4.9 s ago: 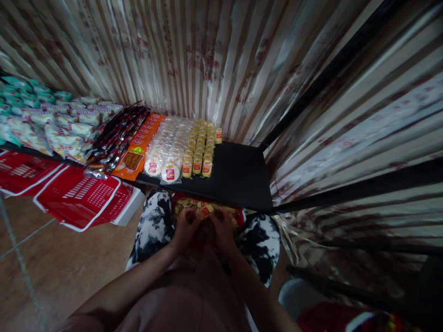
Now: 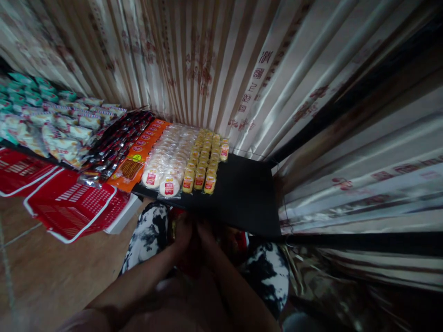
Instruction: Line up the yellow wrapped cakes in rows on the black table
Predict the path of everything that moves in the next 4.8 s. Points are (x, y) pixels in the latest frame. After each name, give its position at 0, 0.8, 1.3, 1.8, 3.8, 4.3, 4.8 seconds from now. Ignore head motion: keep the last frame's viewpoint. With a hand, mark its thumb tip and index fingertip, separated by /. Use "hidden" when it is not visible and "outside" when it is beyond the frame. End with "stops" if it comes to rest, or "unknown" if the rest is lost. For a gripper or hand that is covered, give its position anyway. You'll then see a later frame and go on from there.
yellow wrapped cake: hidden (198, 223) (204, 216) (211, 214) hidden (226, 153) (224, 158)
left hand: (188, 221)/(193, 217) (193, 247)/(194, 235) (197, 222)/(201, 219) (208, 213)/(210, 216) unknown

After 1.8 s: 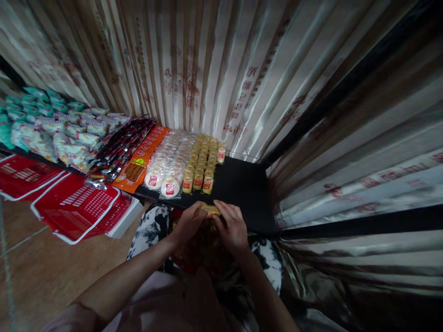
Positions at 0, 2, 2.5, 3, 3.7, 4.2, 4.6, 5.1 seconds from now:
yellow wrapped cake: (210, 210) hidden (223, 154) (220, 159) stops
yellow wrapped cake: hidden hidden hidden hidden hidden hidden (194, 229) (202, 217)

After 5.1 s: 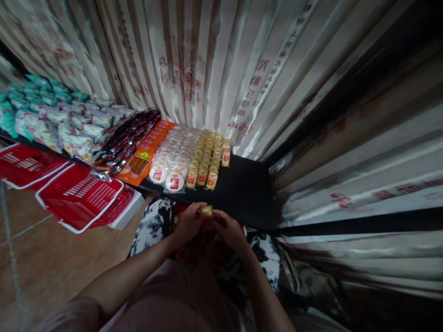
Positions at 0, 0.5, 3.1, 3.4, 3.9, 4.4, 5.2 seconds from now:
yellow wrapped cake: (206, 212) (231, 182) (225, 161) stops
left hand: (204, 212)/(207, 205) (229, 196)/(230, 185) (234, 190)/(229, 177) (220, 220)/(222, 209) unknown
right hand: (212, 222)/(209, 212) (234, 184)/(235, 182) (229, 175)/(231, 168) (224, 201)/(224, 194) unknown

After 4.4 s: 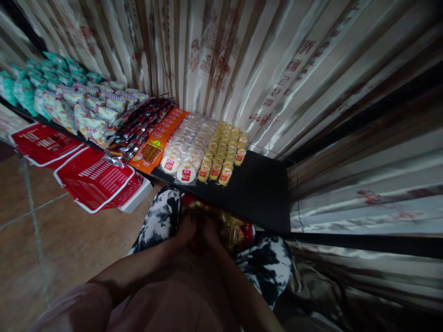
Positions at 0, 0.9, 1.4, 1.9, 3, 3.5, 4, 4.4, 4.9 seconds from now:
yellow wrapped cake: hidden (205, 208) (232, 197) (248, 168) (242, 158) stops
left hand: (194, 218)/(198, 213) (201, 197)/(203, 193) (232, 195)/(233, 186) (247, 183)/(243, 174) unknown
right hand: (198, 218)/(194, 216) (210, 216)/(208, 208) (229, 205)/(233, 198) (243, 173)/(247, 171) (251, 161)/(243, 157) unknown

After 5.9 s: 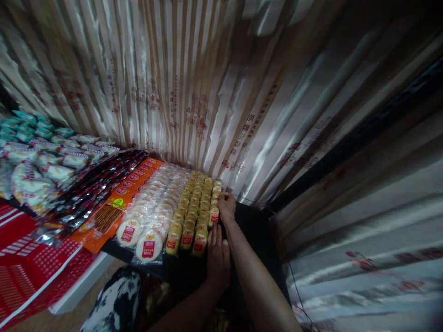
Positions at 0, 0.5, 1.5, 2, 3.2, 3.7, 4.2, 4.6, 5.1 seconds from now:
left hand: (223, 242)/(220, 228) (222, 241)/(219, 228) (222, 241)/(218, 226) (221, 242)/(217, 226) (227, 316)/(233, 290) unknown
right hand: (222, 193)/(221, 194) (227, 204)/(221, 202) (222, 208)/(217, 205) (219, 219)/(217, 215) (223, 284)/(220, 266) (168, 321)/(164, 310) (174, 319)/(169, 307) (173, 327)/(170, 315) (180, 328)/(182, 306)

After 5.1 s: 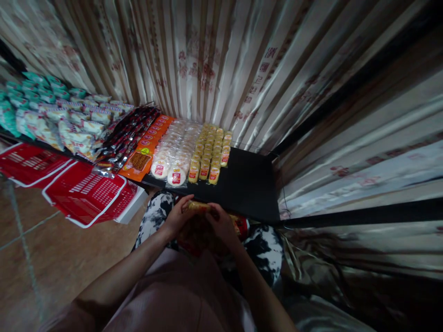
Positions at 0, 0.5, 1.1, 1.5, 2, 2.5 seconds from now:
yellow wrapped cake: (197, 207) (205, 199) (231, 185) (227, 165) stops
left hand: (197, 211)/(194, 196) (204, 206)/(204, 196) (224, 192)/(225, 181) (232, 182)/(228, 172) (232, 180)/(228, 170) (232, 187)/(229, 174)
right hand: (207, 213)/(206, 206) (210, 211)/(209, 209) (229, 190)/(229, 189) (226, 169)/(227, 167) (227, 168)/(228, 166) (227, 172)/(229, 169)

